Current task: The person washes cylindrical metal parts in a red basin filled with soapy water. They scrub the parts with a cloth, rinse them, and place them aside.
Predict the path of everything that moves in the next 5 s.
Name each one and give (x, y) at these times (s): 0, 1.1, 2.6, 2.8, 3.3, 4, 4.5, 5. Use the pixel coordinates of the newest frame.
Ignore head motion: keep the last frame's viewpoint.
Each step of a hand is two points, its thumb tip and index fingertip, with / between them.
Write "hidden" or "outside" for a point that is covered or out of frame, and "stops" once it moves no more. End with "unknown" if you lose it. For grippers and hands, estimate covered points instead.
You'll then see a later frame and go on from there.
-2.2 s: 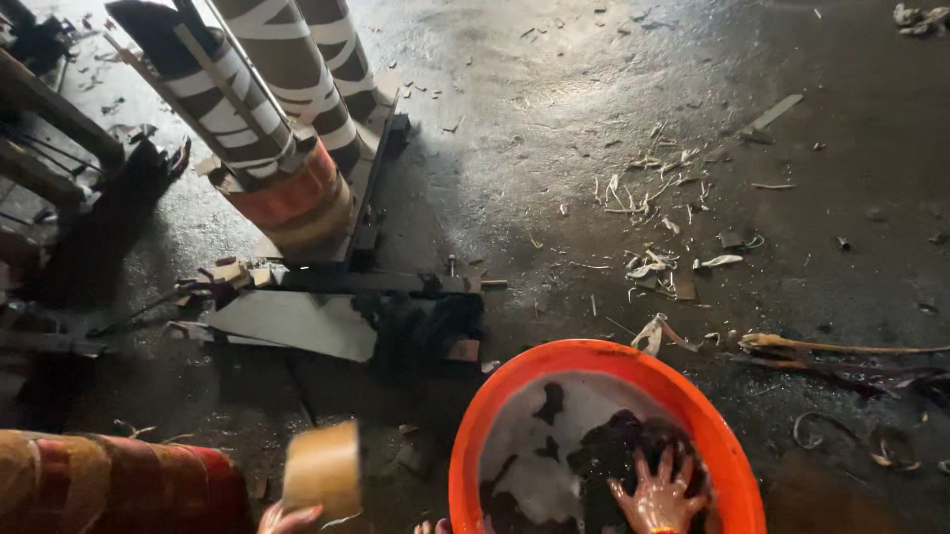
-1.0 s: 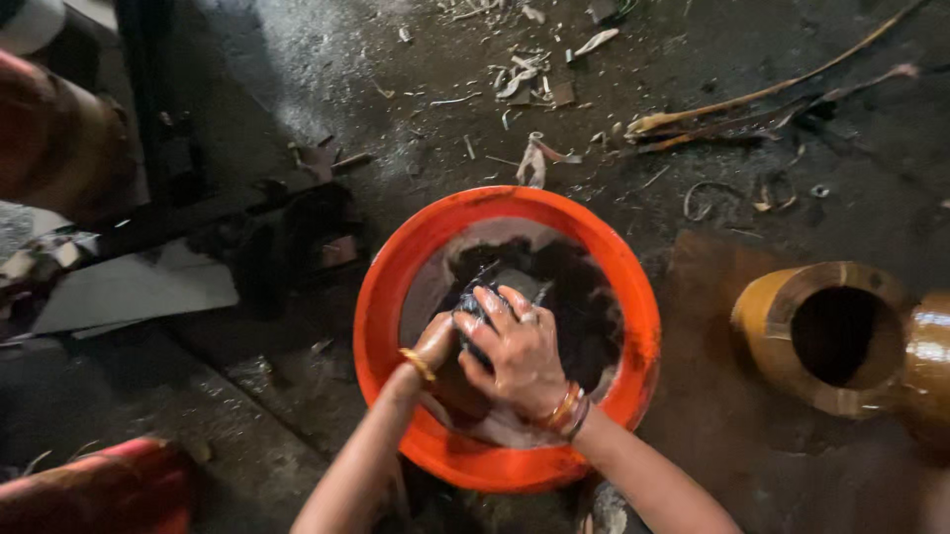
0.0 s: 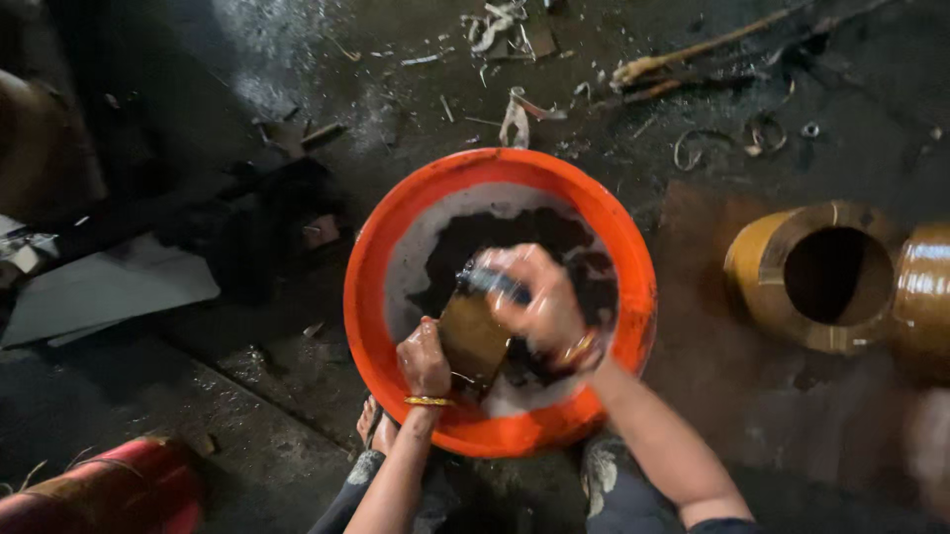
yellow-brown cylindrical metal ring: (473, 341) (480, 331) (492, 327) (504, 301) (497, 303) (506, 292) (486, 323) (492, 317)
dark blue-grey scrubbing cloth: (494, 282) (526, 259) (503, 255) (487, 302) (482, 313) (487, 303) (498, 256) (516, 234)
left hand: (424, 323)/(438, 326) (424, 338)/(435, 346) (449, 291)/(471, 309) (447, 299)/(466, 327) (436, 316)/(454, 334) (426, 299)/(451, 311) (433, 293)/(448, 321) (441, 353)/(452, 346)
right hand: (499, 296)/(492, 259) (523, 286)/(513, 259) (496, 274)/(495, 247) (478, 337)/(473, 304) (476, 339)/(467, 307) (458, 349)/(452, 308) (485, 285)/(483, 249) (499, 239)/(495, 219)

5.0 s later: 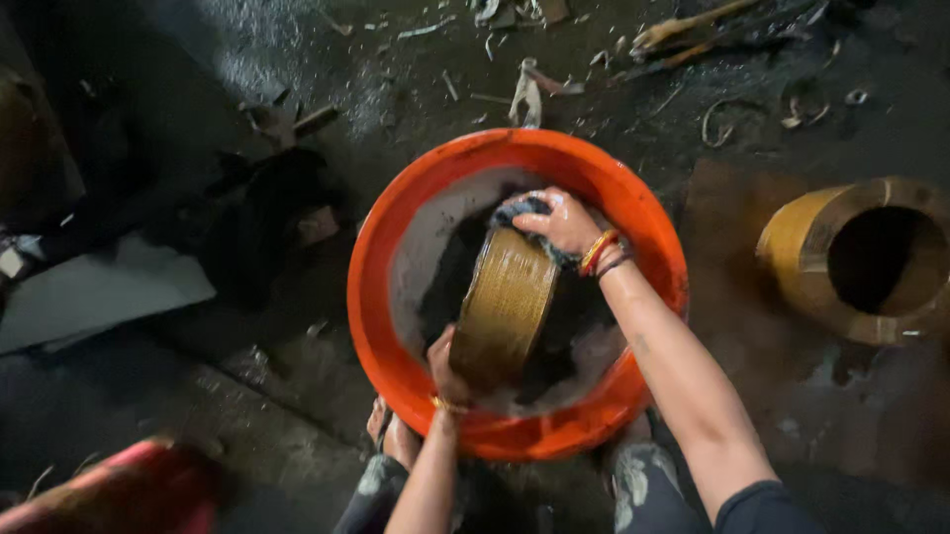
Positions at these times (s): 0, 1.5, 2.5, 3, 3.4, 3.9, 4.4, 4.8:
yellow-brown cylindrical metal ring: (503, 309) (490, 303) (509, 279) (510, 287) (500, 294) (503, 278) (500, 297) (495, 277)
dark blue-grey scrubbing cloth: (528, 221) (561, 222) hidden hidden hidden hidden hidden hidden
left hand: (451, 349)/(462, 340) (439, 313)/(453, 336) (465, 267)/(465, 285) (473, 283)/(474, 300) (476, 275)/(484, 273) (479, 310)/(479, 299) (476, 265)/(481, 279) (473, 333)/(475, 307)
right hand: (510, 228)/(505, 205) (547, 266)/(540, 229) (494, 301)/(485, 279) (475, 327)/(459, 316) (489, 303)/(473, 286) (486, 316)/(471, 308) (487, 299)/(473, 282) (486, 311)/(472, 296)

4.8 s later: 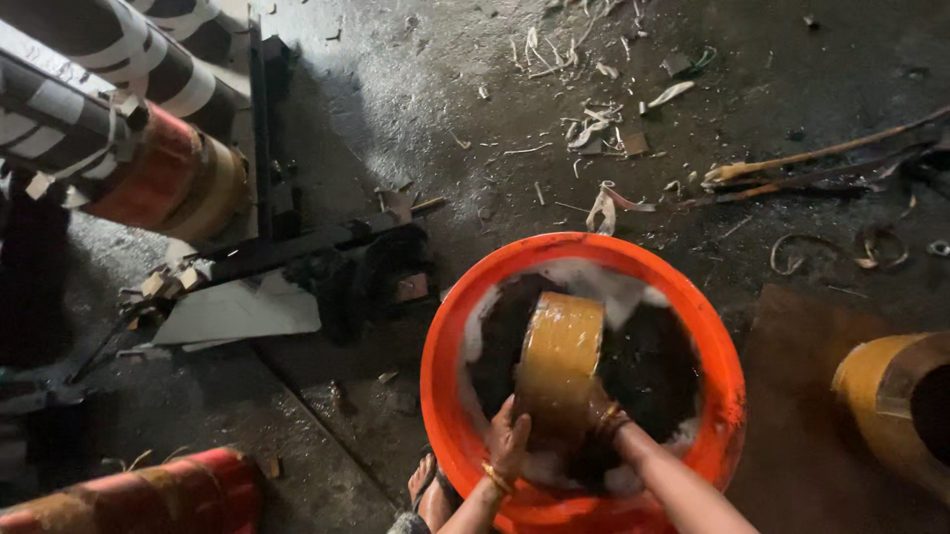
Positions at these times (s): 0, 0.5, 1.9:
yellow-brown cylindrical metal ring: (558, 368) (565, 387) (562, 378)
left hand: (529, 416)/(534, 392) (536, 346)/(533, 382) (550, 455)/(540, 405)
right hand: (544, 400)/(533, 383) (545, 416)/(533, 399) (554, 382)/(545, 363)

